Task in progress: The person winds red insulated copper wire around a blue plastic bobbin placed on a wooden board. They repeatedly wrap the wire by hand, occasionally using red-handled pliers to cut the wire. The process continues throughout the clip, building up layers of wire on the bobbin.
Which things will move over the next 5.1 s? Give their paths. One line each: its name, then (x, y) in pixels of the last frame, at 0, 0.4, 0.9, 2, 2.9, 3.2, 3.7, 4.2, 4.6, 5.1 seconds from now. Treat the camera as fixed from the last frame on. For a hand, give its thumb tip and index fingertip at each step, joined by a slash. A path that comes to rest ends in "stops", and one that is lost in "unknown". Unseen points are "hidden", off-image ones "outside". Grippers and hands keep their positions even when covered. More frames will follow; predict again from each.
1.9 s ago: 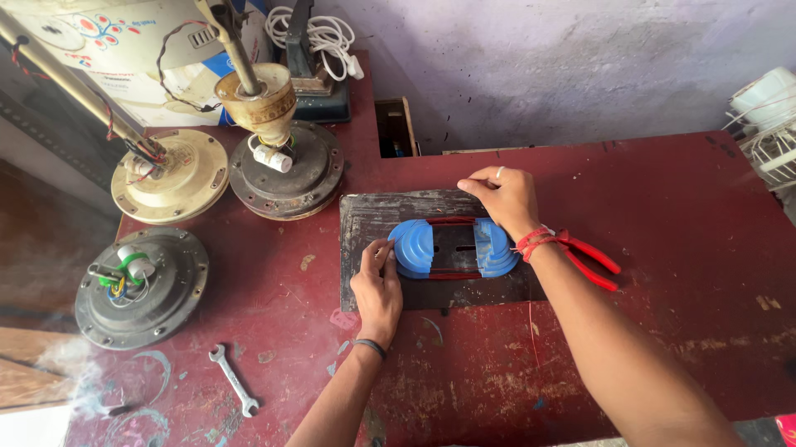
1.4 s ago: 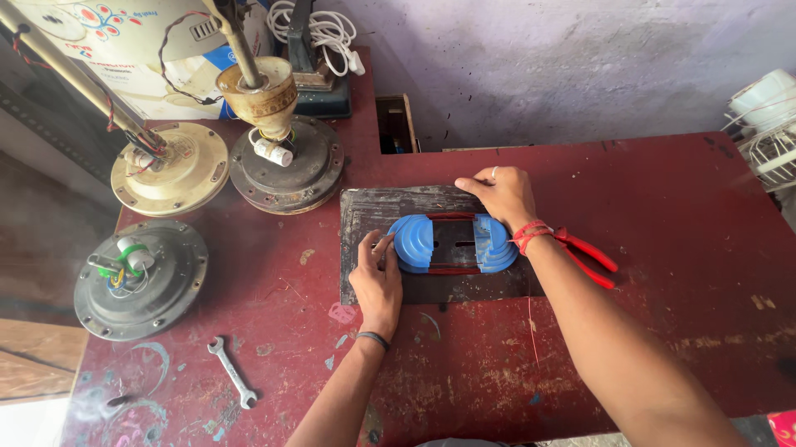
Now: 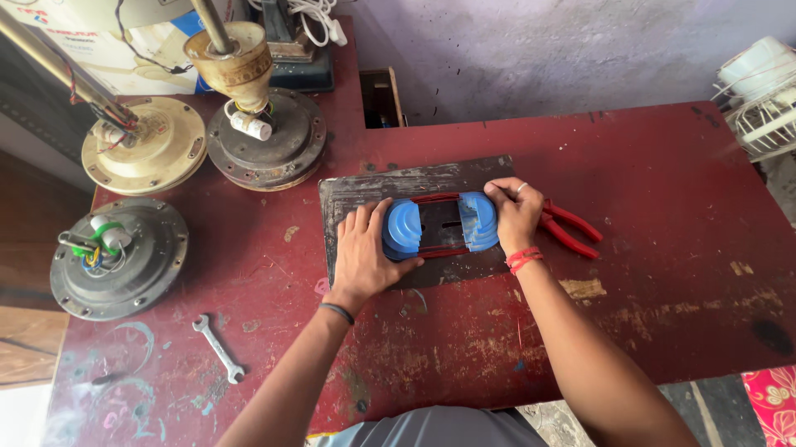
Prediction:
red insulated copper wire: (437, 196) (433, 195) (431, 196) (444, 243) (439, 243) (439, 243) (441, 273) (429, 212) (387, 199) (392, 180)
left hand: (417, 265)/(386, 201) (421, 262)/(393, 195) (419, 261)/(390, 195) (403, 250)/(392, 255) (417, 276)/(430, 259) (421, 276)/(424, 264) (417, 262)/(413, 263) (400, 257)/(390, 260) (377, 238)/(369, 248) (375, 240)/(371, 202)
right hand: (489, 185)/(490, 184) (488, 188)/(487, 188) (507, 206)/(506, 206) (488, 238)/(493, 218) (409, 300)/(424, 286) (411, 315)/(426, 273) (488, 288)/(474, 298) (449, 192)/(449, 185) (401, 174)/(403, 170) (403, 165)/(413, 158)

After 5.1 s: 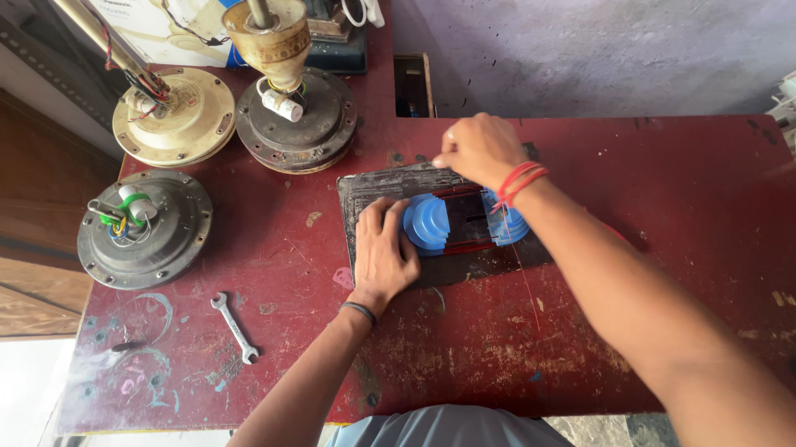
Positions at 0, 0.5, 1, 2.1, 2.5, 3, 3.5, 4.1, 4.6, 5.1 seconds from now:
red insulated copper wire: (425, 178) (451, 157) (462, 192) (471, 247) (467, 247) (464, 248) (451, 290) (474, 237) (431, 172) (421, 175)
left hand: (404, 239)/(404, 199) (452, 252)/(414, 196) (453, 255)/(416, 196) (433, 267)/(440, 252) (437, 277)/(462, 256) (444, 270)/(444, 262) (431, 261)/(421, 266) (418, 251)/(407, 259) (409, 243)/(401, 253) (404, 237)/(398, 241)
right hand: (439, 163)/(449, 156) (492, 121)/(487, 134) (516, 183)/(520, 183) (502, 252)/(502, 251) (450, 281)/(451, 279) (427, 309)/(432, 282) (486, 332)/(480, 356) (535, 235)/(531, 229) (451, 144)/(454, 137) (427, 124)/(437, 123)

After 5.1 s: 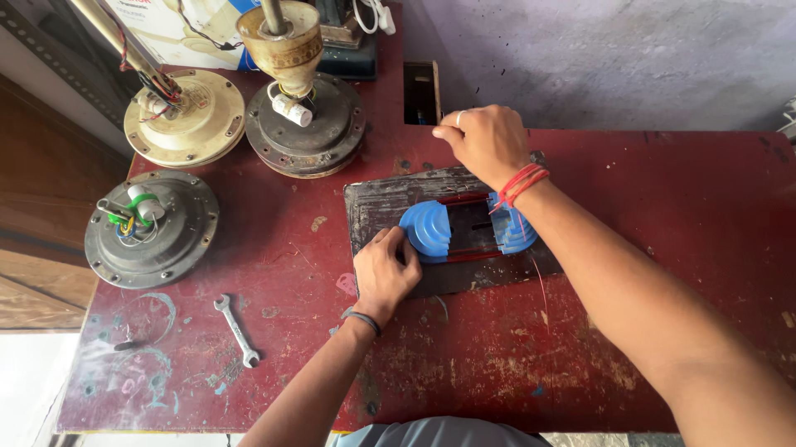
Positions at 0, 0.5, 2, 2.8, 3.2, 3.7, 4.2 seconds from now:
red insulated copper wire: (427, 180) (465, 199) (470, 255) (441, 296) (480, 270) (475, 252) (472, 228)
left hand: (408, 241)/(402, 246) (457, 262)/(419, 202) (428, 279)/(453, 260) (446, 273)/(446, 266) (439, 266)/(433, 268) (429, 258)/(418, 261) (408, 249)/(403, 235)
right hand: (434, 130)/(443, 129) (517, 181)/(522, 175) (478, 277)/(485, 261) (449, 325)/(438, 322) (532, 284)/(530, 297) (547, 254)/(544, 263) (525, 222)/(521, 222)

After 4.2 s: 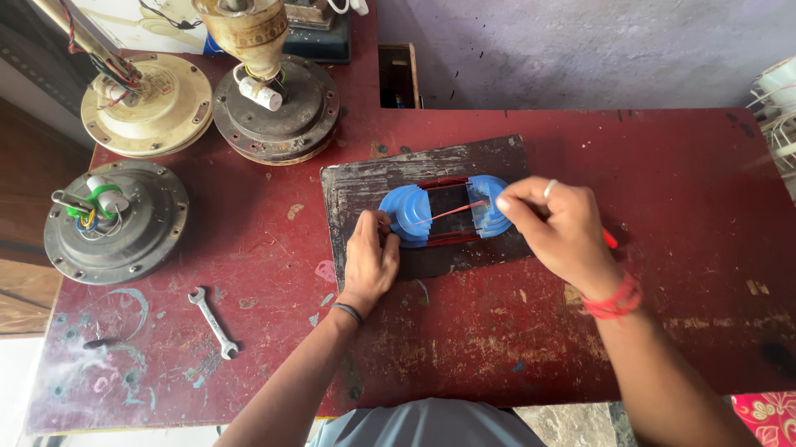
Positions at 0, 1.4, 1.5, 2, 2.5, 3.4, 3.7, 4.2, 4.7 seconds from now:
red insulated copper wire: (453, 211) (447, 188) (447, 187) (447, 187) (448, 186) (455, 248) (452, 250) (465, 274) (461, 223)
left hand: (390, 235)/(385, 221) (390, 229)/(386, 206) (405, 246)/(394, 197) (433, 245)/(400, 190) (434, 248)/(402, 189) (412, 271)/(434, 255) (418, 275)/(434, 269) (438, 270)/(423, 267) (416, 248)/(406, 260)
right hand: (505, 202)/(501, 202) (470, 155)/(488, 160) (477, 159)/(494, 162) (511, 183)/(518, 192) (528, 200)/(538, 208) (438, 279)/(439, 272) (428, 295)/(433, 297) (497, 286)/(495, 293) (513, 212)/(509, 208)

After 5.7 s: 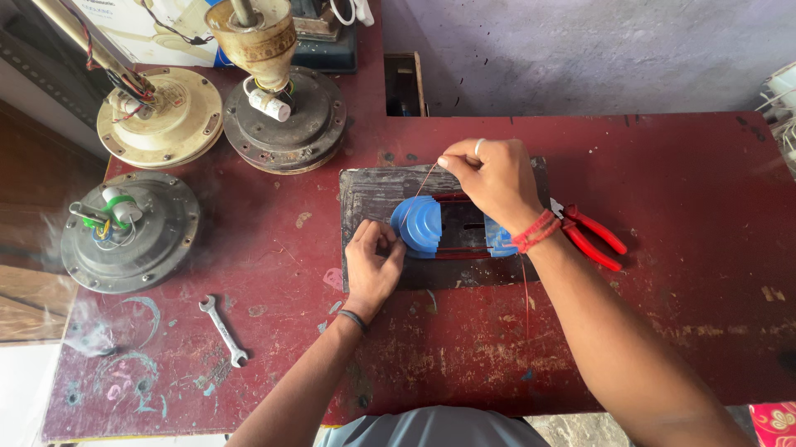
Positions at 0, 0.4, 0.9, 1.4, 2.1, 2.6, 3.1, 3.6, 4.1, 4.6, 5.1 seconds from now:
dark wooden board with blue plastic bobbin: (453, 226) (454, 226) (455, 225) (456, 224) (457, 223) (454, 222) (441, 219) (466, 214) stops
red insulated copper wire: (424, 183) (453, 197) (461, 197) (458, 195) (456, 194) (454, 193) (443, 190) (464, 190) (459, 190) (460, 191) (469, 240)
left hand: (398, 242)/(389, 241) (395, 235)/(388, 236) (435, 267)/(412, 200) (444, 261)/(415, 197) (449, 255)/(421, 193) (440, 249)/(419, 192) (427, 245)/(403, 184) (456, 243)/(430, 184) (459, 243)/(426, 185) (455, 241)/(423, 184) (441, 245)/(426, 202)
right hand: (442, 159)/(444, 154) (442, 157)/(461, 153) (498, 188)/(505, 188) (520, 188)/(524, 195) (520, 185)/(524, 194) (521, 188)/(526, 197) (512, 193)/(516, 202) (534, 184)/(538, 192) (525, 185)/(529, 194) (555, 215)/(555, 209) (553, 252)/(551, 245)

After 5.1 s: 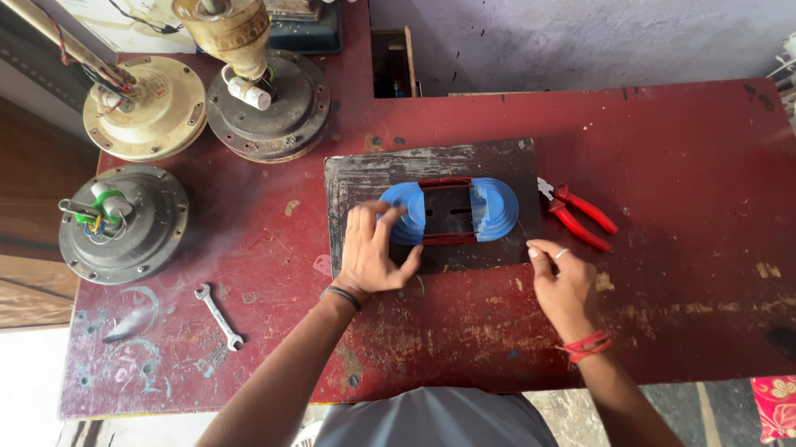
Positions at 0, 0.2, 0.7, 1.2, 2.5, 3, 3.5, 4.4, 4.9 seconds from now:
red insulated copper wire: (450, 238) (506, 238) (443, 243) (433, 298) (420, 180) (458, 237) (488, 239) (488, 249) (485, 251)
left hand: (416, 248)/(399, 206) (410, 259)/(408, 250) (409, 281)/(439, 256) (422, 274)/(399, 277) (397, 233)/(395, 250) (380, 220)/(394, 244) (382, 218)/(393, 238) (375, 207)/(377, 230) (378, 210)/(389, 193)
right hand: (534, 250)/(533, 242) (510, 257)/(509, 250) (423, 283)/(427, 265) (466, 331)/(452, 332) (445, 166)/(444, 163) (409, 139)/(410, 136) (425, 151)/(431, 143) (433, 156)/(437, 151) (441, 151)/(442, 147)

